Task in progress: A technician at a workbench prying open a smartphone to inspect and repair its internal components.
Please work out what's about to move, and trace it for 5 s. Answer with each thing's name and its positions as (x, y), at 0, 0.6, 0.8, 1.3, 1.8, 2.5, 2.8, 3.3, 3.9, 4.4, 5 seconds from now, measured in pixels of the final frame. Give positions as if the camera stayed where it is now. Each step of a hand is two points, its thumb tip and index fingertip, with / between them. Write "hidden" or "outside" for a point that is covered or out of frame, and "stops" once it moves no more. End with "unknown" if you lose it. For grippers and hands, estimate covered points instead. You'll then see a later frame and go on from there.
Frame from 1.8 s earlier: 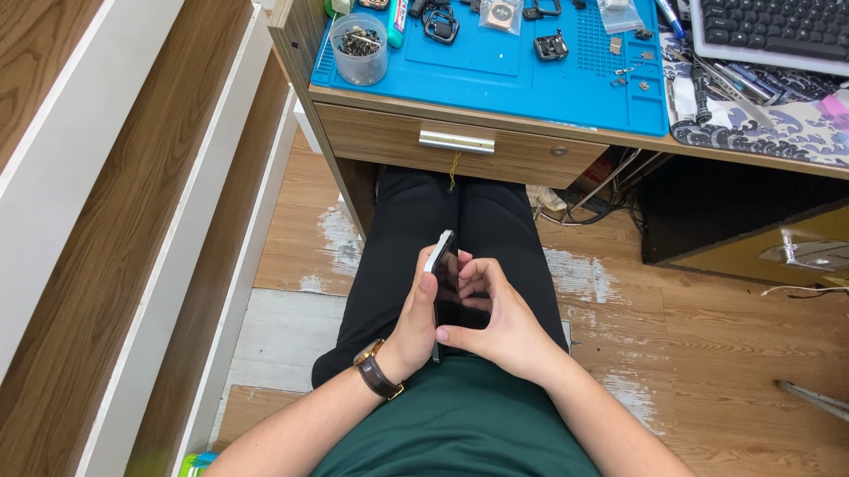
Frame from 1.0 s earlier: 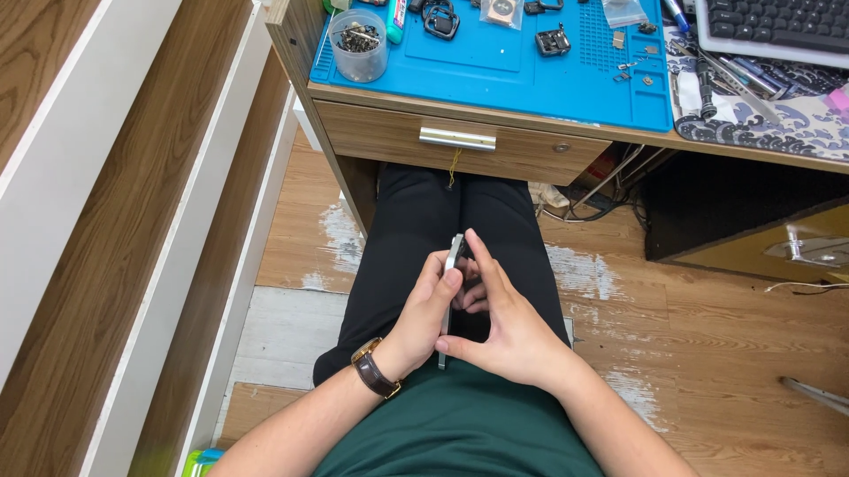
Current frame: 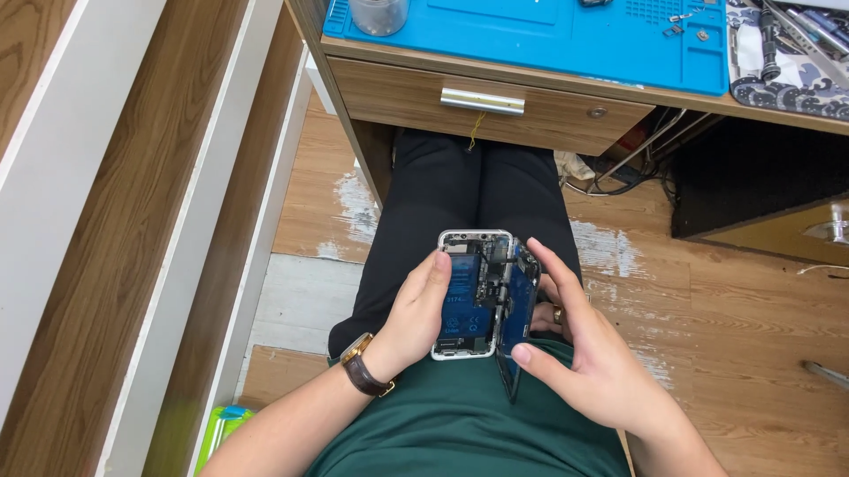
white-framed smartphone: (475, 295) (469, 298) (471, 299) (469, 300) (471, 302) (469, 301) (468, 302) (464, 308) (466, 314) (450, 342) (434, 347)
left hand: (444, 253)/(483, 249) (477, 295)/(451, 222) (477, 293)/(446, 218) (476, 293)/(446, 219) (476, 296)/(448, 220) (473, 295)/(448, 228) (474, 297)/(448, 229) (475, 307)/(444, 240) (453, 309)/(477, 250) (394, 331)/(467, 295) (388, 370)/(452, 286)
right hand: (513, 346)/(533, 242) (506, 365)/(524, 260) (505, 365)/(524, 260) (505, 368)/(524, 263) (504, 371)/(524, 265) (503, 372)/(523, 267) (501, 375)/(523, 269) (501, 392)/(523, 284) (510, 383)/(530, 289) (540, 380)/(567, 319) (464, 424)/(445, 395)

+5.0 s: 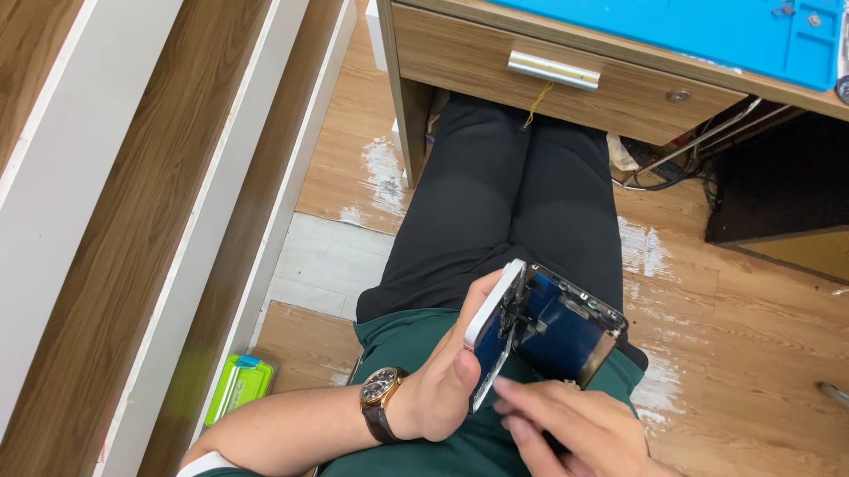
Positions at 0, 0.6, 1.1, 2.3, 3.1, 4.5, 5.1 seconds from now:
white-framed smartphone: (504, 333) (498, 349) (511, 400) (492, 384) (473, 375) (515, 299) (505, 295)
left hand: (464, 352)/(519, 269) (452, 435)/(526, 299) (484, 463)/(554, 339) (573, 314)/(605, 361) (471, 402)/(525, 425) (439, 233)/(543, 223) (446, 228)/(540, 220)
right hand: (514, 412)/(497, 381) (494, 394)/(515, 348) (520, 424)/(521, 390) (510, 406)/(524, 373) (509, 411)/(519, 373) (584, 386)/(630, 333) (539, 404)/(532, 345)

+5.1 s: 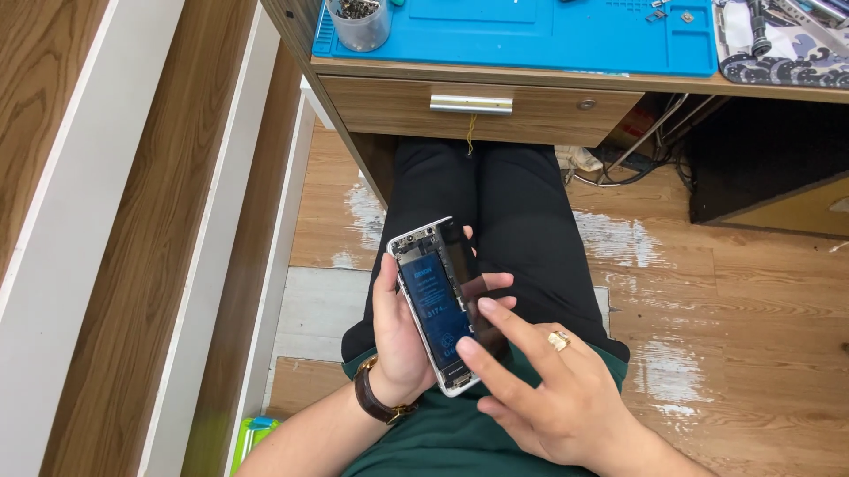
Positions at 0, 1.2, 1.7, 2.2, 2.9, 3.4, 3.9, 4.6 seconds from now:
white-framed smartphone: (443, 307) (502, 358) (490, 353) (494, 356) (491, 356) (487, 360) (489, 365) (511, 365)
left hand: (385, 257)/(469, 235) (463, 268)/(555, 277) (448, 269)/(549, 279) (452, 271)/(552, 280) (449, 270)/(551, 276) (438, 273)/(548, 272) (441, 285)/(558, 290) (474, 305)/(583, 335)
right hand: (484, 403)/(467, 349) (492, 279)/(470, 262) (494, 277)/(478, 268) (497, 284)/(480, 271) (496, 280)/(477, 272) (501, 279)/(477, 270) (484, 261)/(475, 268) (481, 259)/(472, 260)

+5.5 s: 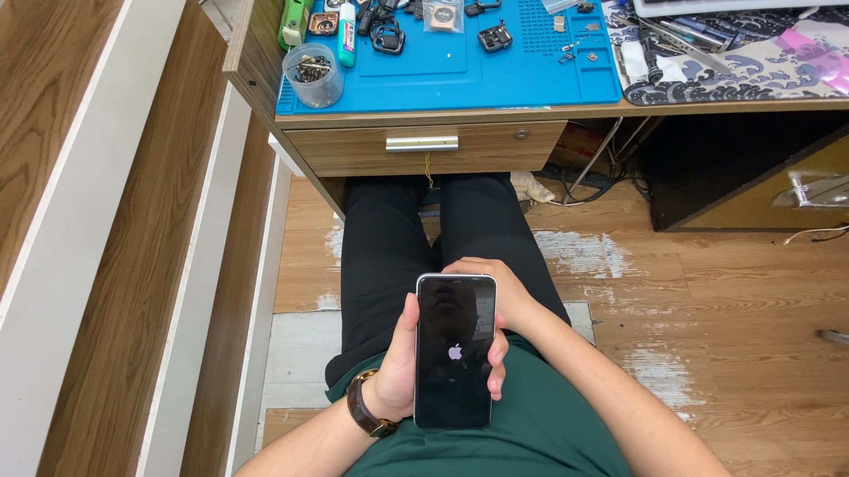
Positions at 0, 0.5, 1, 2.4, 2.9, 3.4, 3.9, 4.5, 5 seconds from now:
white-framed smartphone: (455, 351) (486, 373) (399, 233) (377, 246) (384, 253) (393, 258) (396, 254) (393, 259) (388, 260)
left hand: (411, 296)/(506, 326) (449, 336)/(539, 363) (362, 212)/(428, 217) (348, 230)/(394, 229) (356, 230)/(406, 228) (370, 236)/(417, 235) (374, 229)/(418, 231) (361, 235)/(414, 230) (359, 236)/(412, 231)
right hand: (455, 286)/(439, 287) (446, 282)/(439, 283) (432, 276)/(439, 280) (416, 260)/(416, 258) (419, 259)/(423, 263) (430, 260)/(423, 267) (439, 263)/(434, 273) (427, 259)/(427, 261) (420, 260)/(421, 260)

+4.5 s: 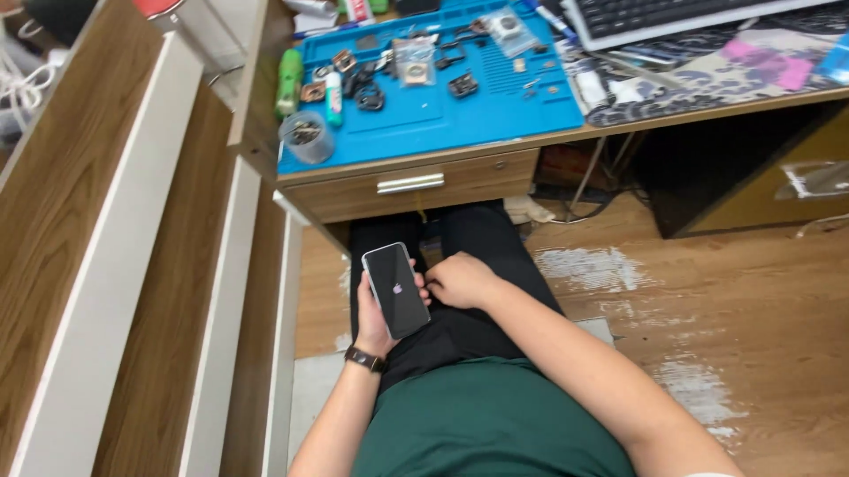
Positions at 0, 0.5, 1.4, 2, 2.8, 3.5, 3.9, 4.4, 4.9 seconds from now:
white-framed smartphone: (397, 290) (392, 291) (413, 301) (415, 306) (411, 310) (415, 312) (415, 312) (416, 322) (419, 320)
left hand: (365, 270)/(414, 261) (363, 271)/(412, 262) (399, 273)/(441, 288) (423, 303)/(440, 298) (424, 307)/(439, 307) (423, 306)/(442, 305) (429, 309)/(446, 302) (444, 318)/(446, 309) (444, 317)/(447, 310)
right hand: (429, 287)/(430, 288) (421, 288)/(423, 288) (430, 231)/(395, 260) (419, 245)/(396, 275) (410, 256)/(391, 287) (409, 260)/(395, 286) (409, 283)/(402, 284) (417, 297)/(408, 295) (418, 293)/(415, 291)

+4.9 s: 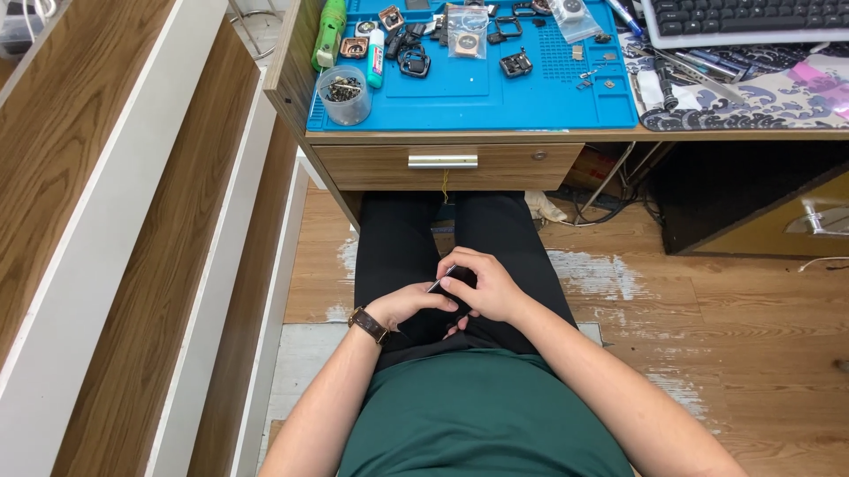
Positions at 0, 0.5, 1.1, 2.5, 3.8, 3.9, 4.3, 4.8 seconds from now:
left hand: (463, 307)/(464, 300) (457, 305)/(461, 297) (458, 302)/(464, 296) (454, 279)/(472, 302) (445, 262)/(473, 302) (445, 261)/(473, 301) (446, 262)/(474, 298) (442, 282)/(465, 311)
right hand: (443, 280)/(439, 277) (446, 285)/(439, 278) (449, 286)/(447, 278) (459, 254)/(442, 273) (454, 254)/(440, 267) (454, 253)/(441, 265) (452, 256)/(440, 266) (450, 259)/(444, 274)

